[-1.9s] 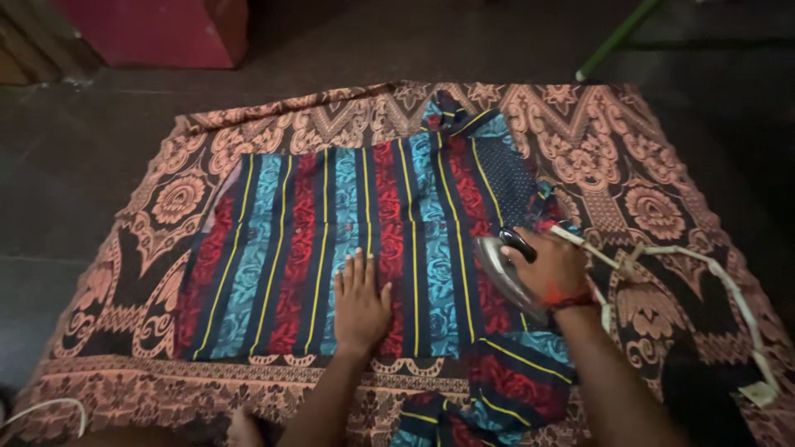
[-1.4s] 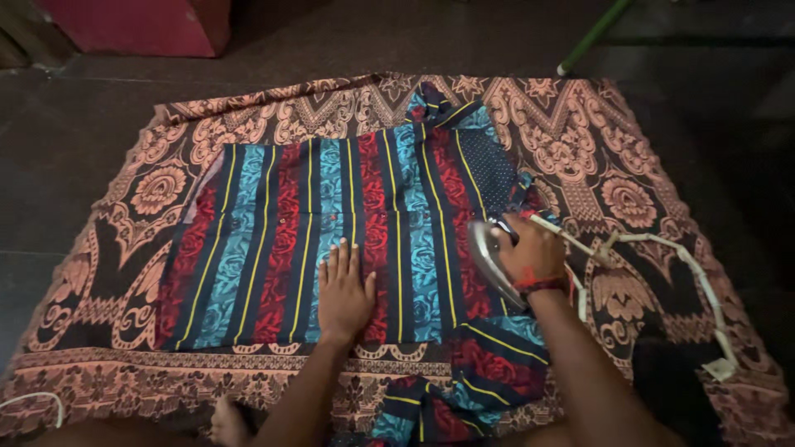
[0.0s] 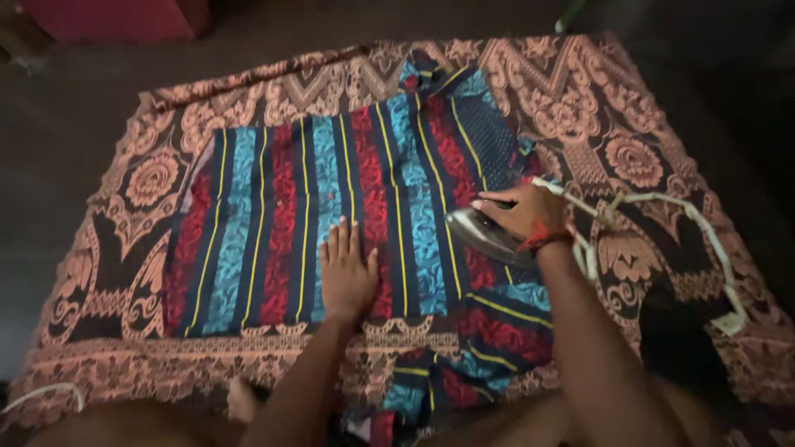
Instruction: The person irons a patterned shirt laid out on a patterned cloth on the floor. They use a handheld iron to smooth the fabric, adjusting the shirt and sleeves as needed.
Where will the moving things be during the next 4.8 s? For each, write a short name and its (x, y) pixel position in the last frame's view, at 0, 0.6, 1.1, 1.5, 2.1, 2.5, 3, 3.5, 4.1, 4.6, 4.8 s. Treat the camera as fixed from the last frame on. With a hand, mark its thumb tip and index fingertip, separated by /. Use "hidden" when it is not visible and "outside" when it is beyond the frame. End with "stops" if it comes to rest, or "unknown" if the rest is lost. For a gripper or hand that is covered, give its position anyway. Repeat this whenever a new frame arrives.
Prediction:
black and silver clothes iron: (494, 232) (470, 251) (434, 251) (398, 269) (345, 266) (324, 259) (308, 239) (258, 241) (213, 249) (186, 239) (189, 245)
left hand: (376, 251)/(353, 222) (274, 285)/(246, 258) (285, 264)/(254, 237) (286, 265)/(252, 236) (278, 262)/(247, 231) (215, 271)/(213, 265) (195, 276)/(182, 267) (181, 264)/(166, 260) (166, 266)/(159, 265) (167, 280)/(158, 277) (168, 281)/(151, 277)
right hand: (478, 208)/(488, 198) (457, 214)/(474, 210) (423, 212)/(444, 203) (387, 243)/(394, 230) (329, 242)/(336, 232) (310, 238)/(319, 228) (288, 207)/(306, 197) (244, 213)/(259, 201) (190, 227)/(199, 215) (167, 218)/(179, 206) (163, 226)/(174, 213)

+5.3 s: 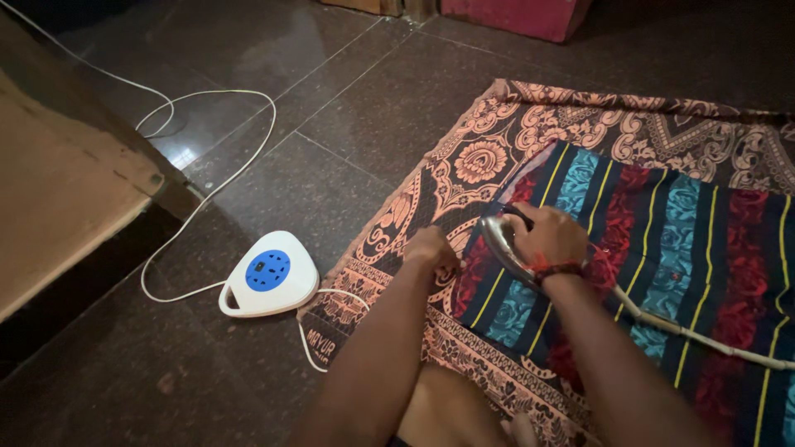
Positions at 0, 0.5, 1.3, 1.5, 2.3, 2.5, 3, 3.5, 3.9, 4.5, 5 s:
black and silver clothes iron: (513, 245) (511, 271) (505, 313) (523, 330) (726, 407) (784, 427) outside outside outside outside outside
navy shirt with red and blue floral stripes: (683, 283) (683, 283) (683, 283) (683, 283) (683, 283) (683, 283) (683, 283) (683, 283) (683, 283) (683, 283) (678, 302)
left hand: (461, 267)/(443, 260) (448, 251)/(446, 259) (481, 251)/(454, 254) (477, 250)/(452, 256) (519, 274)/(510, 235) (592, 350)/(590, 290) (587, 350)/(604, 300) (593, 348)/(615, 302) (593, 347)/(614, 303) outside outside
right hand: (509, 218)/(517, 208) (502, 245)/(504, 231) (503, 296)/(499, 278) (509, 306)/(508, 284) (699, 350)/(720, 334) (740, 361)/(765, 350) outside outside outside outside outside

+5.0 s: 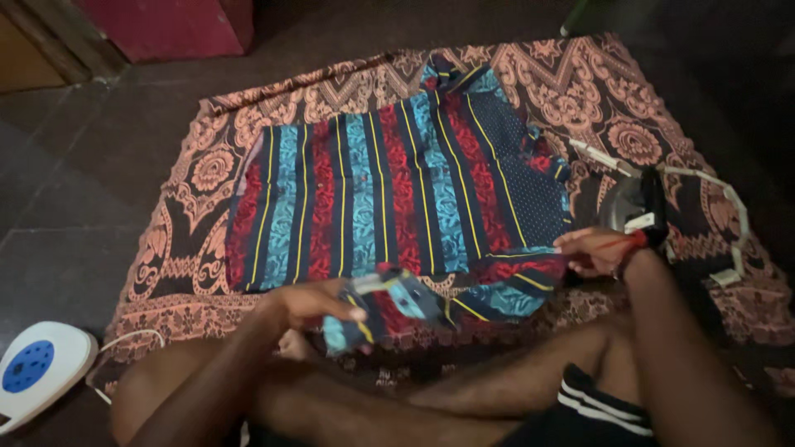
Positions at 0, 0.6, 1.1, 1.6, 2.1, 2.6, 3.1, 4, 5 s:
navy shirt with red and blue floral stripes: (385, 192) (390, 200) (391, 199) (393, 199) (398, 195) (395, 200) (402, 203) (420, 224) (397, 223)
left hand: (361, 316)/(377, 279) (321, 223)/(321, 231) (354, 287)/(340, 279) (340, 280)/(341, 271) (330, 275)/(324, 262) (309, 276)/(295, 275) (310, 284)/(302, 284) (294, 188)/(268, 172) (293, 212)/(273, 200)
right hand: (560, 252)/(556, 247) (546, 222)/(545, 210) (533, 240)/(531, 267) (522, 242)/(525, 260) (526, 241)/(529, 257) (524, 240)/(528, 255) (563, 246)/(579, 262) (508, 241)/(519, 240) (496, 296)/(509, 292)

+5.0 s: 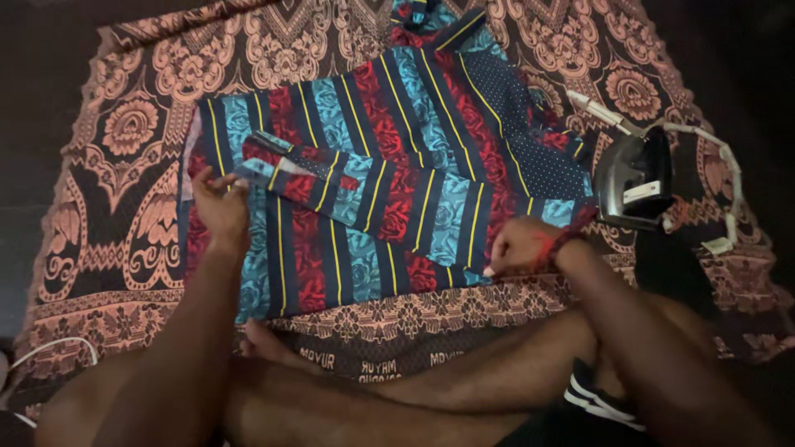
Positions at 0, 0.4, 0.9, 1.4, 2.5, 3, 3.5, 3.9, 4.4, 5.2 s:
black and silver clothes iron: (635, 180) (635, 180) (635, 180) (627, 191) (533, 208) (485, 224) (486, 230) (490, 214) (478, 222) (493, 232)
left hand: (245, 179)/(217, 164) (428, 278)/(429, 271) (490, 313)/(490, 280) (476, 316)/(482, 284) (482, 308)/(484, 289) (490, 308)/(486, 288) (477, 309)/(477, 275) (477, 312)/(480, 275) (476, 312)/(476, 278) (443, 278)/(432, 269)
right hand: (491, 275)/(503, 269) (538, 207)/(540, 191) (553, 225)/(551, 214) (588, 167)/(589, 157) (524, 189)/(543, 165) (465, 201)/(482, 185) (459, 223)/(484, 208) (460, 187)/(495, 186) (453, 209)/(481, 199) (468, 217)/(491, 204)

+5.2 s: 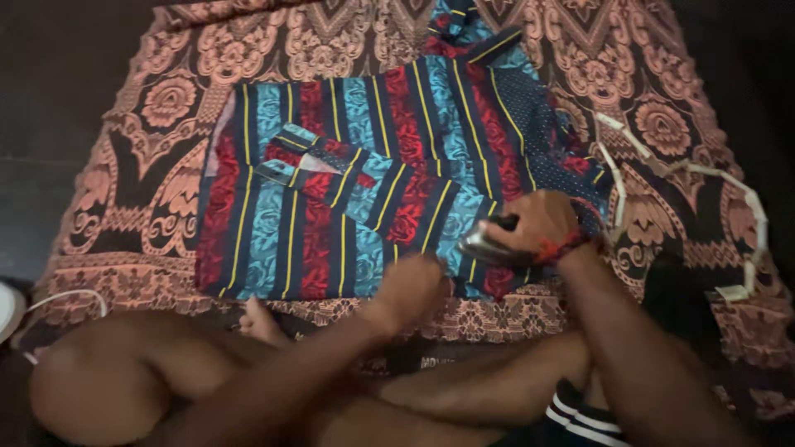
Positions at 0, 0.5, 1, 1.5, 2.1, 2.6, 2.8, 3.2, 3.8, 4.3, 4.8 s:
black and silver clothes iron: (504, 243) (492, 238) (500, 251) (524, 238) (487, 218) (453, 201) (427, 220) (411, 208) (414, 208) (431, 205) (460, 216)
left hand: (449, 282)/(439, 272) (416, 208)/(398, 163) (412, 219)/(398, 177) (413, 217)/(399, 175) (409, 204)/(385, 162) (386, 187)/(355, 155) (380, 185)/(353, 154) (363, 177)/(348, 151) (346, 176)/(340, 150) (385, 183)/(388, 156) (383, 182)/(387, 155)
right hand: (481, 225)/(506, 215) (477, 211)/(496, 216) (494, 229)/(504, 230) (518, 203)/(535, 214) (466, 203)/(493, 200) (436, 178)/(469, 176) (413, 211)/(433, 198) (397, 196)/(422, 186) (392, 193)/(423, 184) (413, 175)/(447, 180) (445, 193)/(474, 197)

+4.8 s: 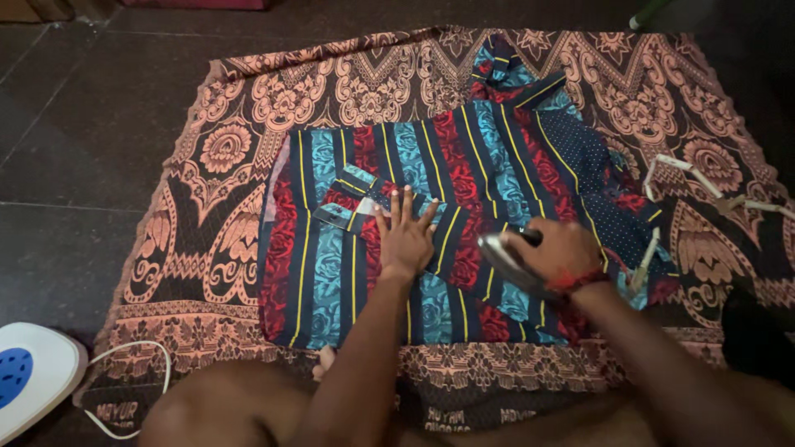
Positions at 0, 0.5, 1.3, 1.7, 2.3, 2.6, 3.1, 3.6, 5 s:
black and silver clothes iron: (519, 261) (534, 281) (556, 278) (513, 261) (476, 233) (463, 223) (431, 204) (397, 193) (384, 233)
left hand: (433, 226)/(436, 199) (425, 226)/(428, 200) (427, 225)/(427, 201) (426, 222)/(424, 197) (404, 245)/(406, 204) (353, 232)/(346, 187) (363, 202)/(354, 169) (354, 198)/(348, 169) (354, 198)/(348, 169)
right hand: (504, 238)/(532, 241) (517, 271)/(532, 258) (541, 252)/(574, 270) (496, 236)/(523, 236) (461, 213)/(490, 211) (447, 197)/(475, 196) (411, 170)/(443, 171) (376, 160)/(408, 156) (366, 216)/(390, 210)

